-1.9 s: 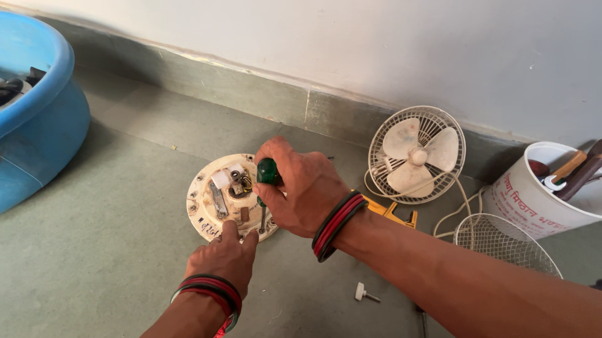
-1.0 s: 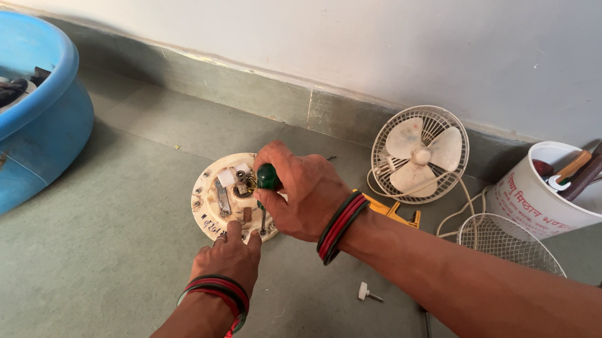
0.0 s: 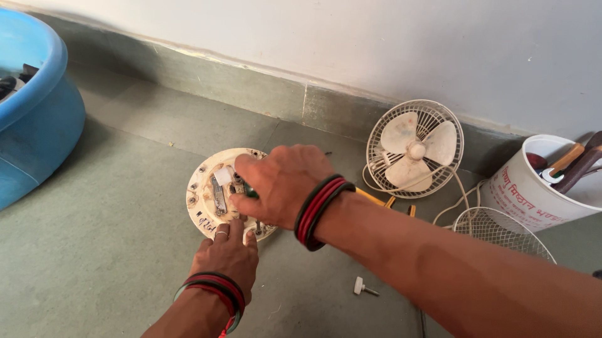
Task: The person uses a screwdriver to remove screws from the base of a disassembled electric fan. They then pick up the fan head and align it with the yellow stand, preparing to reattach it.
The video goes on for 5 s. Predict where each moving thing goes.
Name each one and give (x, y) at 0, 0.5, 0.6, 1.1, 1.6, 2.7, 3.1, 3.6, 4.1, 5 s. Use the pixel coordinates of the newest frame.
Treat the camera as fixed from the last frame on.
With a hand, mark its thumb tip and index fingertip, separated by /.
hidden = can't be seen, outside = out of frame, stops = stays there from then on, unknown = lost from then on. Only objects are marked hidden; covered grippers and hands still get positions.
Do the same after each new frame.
green-handled screwdriver: (253, 198) (267, 224) (272, 220) hidden hidden hidden (266, 197) (259, 195) (267, 198) (263, 202)
round cream fan motor housing: (233, 194) (226, 199) (227, 198) (223, 200) (228, 200) (242, 196) (222, 207) stops
left hand: (236, 281)/(244, 241) (246, 267)/(251, 231) (244, 271)/(248, 232) (243, 272)/(251, 232) (248, 269)/(250, 236) (242, 281)/(242, 257) (243, 280)/(256, 224) (245, 298)/(258, 258) (252, 305)/(259, 273) (250, 302)/(257, 278)
right hand: (228, 198)/(257, 179) (270, 233)/(269, 203) (285, 239)/(279, 211) (258, 204)/(247, 182) (248, 212)/(257, 189) (246, 217)/(258, 189) (264, 195)/(260, 178) (255, 191)/(258, 176) (261, 199)/(266, 181) (259, 205)/(263, 185)

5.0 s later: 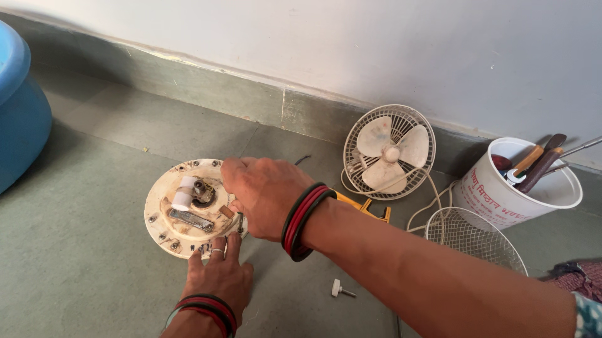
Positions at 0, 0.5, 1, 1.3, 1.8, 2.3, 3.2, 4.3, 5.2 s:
green-handled screwdriver: (240, 203) hidden hidden hidden (243, 195) (243, 192) (227, 200) (222, 212) (230, 221)
left hand: (229, 304)/(237, 280) (237, 292)/(238, 277) (238, 289)/(237, 278) (241, 288)/(237, 277) (243, 276)/(238, 255) (236, 288)/(234, 259) (231, 318)/(220, 254) (230, 313)/(209, 255) (230, 311)/(211, 251)
right hand: (236, 206)/(240, 186) (230, 207)/(262, 190) (235, 216)/(241, 178) (228, 206)/(240, 180) (239, 203)/(255, 183) (239, 200)/(257, 182) (224, 204)/(232, 186) (218, 217)/(225, 198) (218, 229)/(244, 203)

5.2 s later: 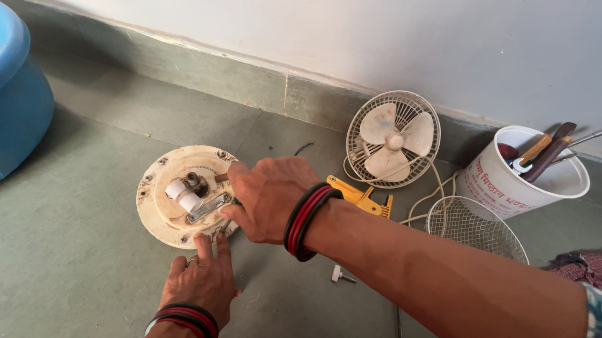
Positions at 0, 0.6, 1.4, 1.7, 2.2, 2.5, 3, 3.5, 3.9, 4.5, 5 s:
green-handled screwdriver: (235, 205) (228, 194) (219, 179) (218, 182) (223, 185) (219, 188) (229, 188) (236, 185) (238, 179) (245, 175) (233, 172)
round cream fan motor housing: (191, 197) (187, 196) (179, 202) (177, 204) (178, 205) (176, 203) (179, 203) (176, 203) (167, 219) (170, 215) (172, 211)
left hand: (234, 296)/(215, 236) (234, 294)/(227, 248) (236, 294)/(221, 252) (234, 295)/(220, 269) (234, 296)/(219, 272) (232, 295)/(220, 275) (232, 291)/(222, 272) (231, 290)/(221, 272) (239, 286)/(231, 264) (232, 275)/(229, 271) (234, 277)/(229, 270)
right hand: (224, 212)/(249, 187) (191, 216)/(213, 191) (213, 188)/(233, 175) (212, 187)/(233, 175) (213, 194)/(236, 179) (209, 193)/(234, 179) (204, 191)/(249, 193) (221, 191)/(246, 177) (240, 179)/(241, 162) (233, 165)/(265, 167) (217, 156)/(250, 160)

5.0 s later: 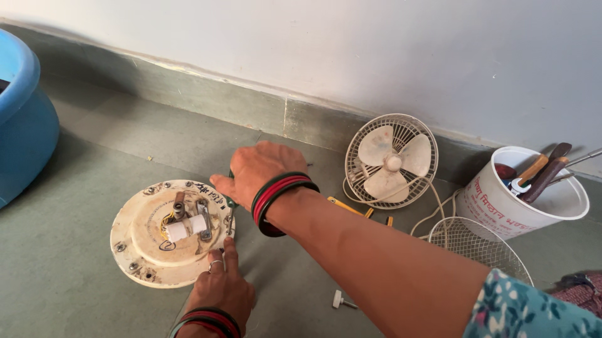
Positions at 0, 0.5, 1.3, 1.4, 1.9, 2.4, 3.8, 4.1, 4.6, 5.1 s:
green-handled screwdriver: (231, 196) (236, 191) (225, 207) (224, 209) (224, 210) (220, 214) (217, 203) (209, 201) (220, 189) (211, 181)
round cream fan motor housing: (172, 234) (172, 236) (166, 240) (166, 240) (167, 239) (160, 239) (165, 238) (169, 233) (161, 239) (166, 236)
left hand: (235, 300)/(229, 293) (237, 318)/(218, 266) (247, 325)/(213, 295) (247, 326)/(212, 297) (251, 327)/(213, 293) (252, 337)/(217, 296) (259, 335)/(222, 291) (259, 334)/(220, 288) (244, 321)/(242, 274) (171, 323)/(167, 269)
right hand: (214, 181)/(248, 183) (225, 178)/(257, 184) (215, 195)/(235, 192) (217, 199)/(236, 195) (214, 198)/(234, 196) (221, 222)/(227, 199) (210, 201)/(233, 186) (202, 202)/(228, 198) (211, 177)/(240, 171) (204, 177)/(225, 169)

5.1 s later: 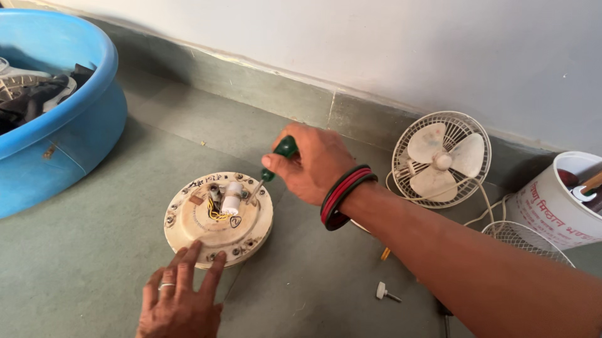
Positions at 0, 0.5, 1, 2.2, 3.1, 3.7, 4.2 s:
green-handled screwdriver: (272, 167) (262, 198) (260, 200) (254, 201) (272, 207) (263, 211) hidden
round cream fan motor housing: (218, 220) (211, 224) (211, 225) (210, 226) stops
left hand: (221, 301)/(219, 250) (242, 283)/(243, 245) (245, 284)/(245, 247) (248, 309)/(245, 249) (254, 302)/(247, 249) (255, 300)/(247, 254) (255, 305)/(246, 249)
right hand: (267, 163)/(284, 157) (251, 193)/(264, 182) (250, 196)/(263, 185) (247, 206)/(276, 195) (272, 200)/(286, 185) (237, 196)/(281, 210) (260, 210)/(264, 184)

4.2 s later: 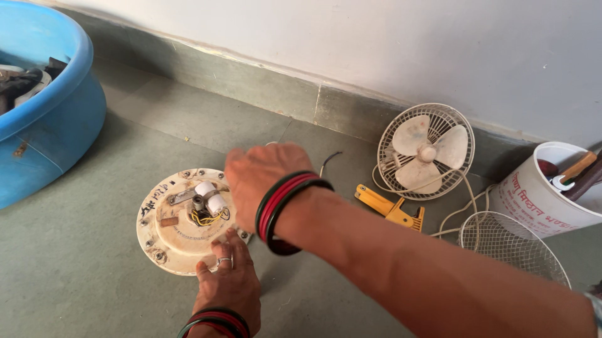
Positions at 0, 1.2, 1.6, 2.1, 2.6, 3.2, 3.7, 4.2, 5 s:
green-handled screwdriver: hidden hidden (253, 199) (234, 197) (214, 194) (256, 177) (246, 196) (244, 202) (240, 202)
left hand: (244, 298)/(235, 242) (249, 299)/(236, 243) (245, 294)/(236, 243) (247, 295)/(236, 253) (234, 294)/(239, 245) (234, 293)/(235, 246) (233, 288)/(233, 245) (233, 291)/(236, 245) (235, 300)/(233, 248)
right hand: (247, 203)/(252, 176) (226, 181)/(255, 189) (257, 198)/(269, 172) (236, 205)/(248, 197) (202, 196)/(233, 199) (248, 178)/(256, 152) (236, 201)/(242, 176) (232, 206)/(238, 184) (229, 206)/(253, 185)

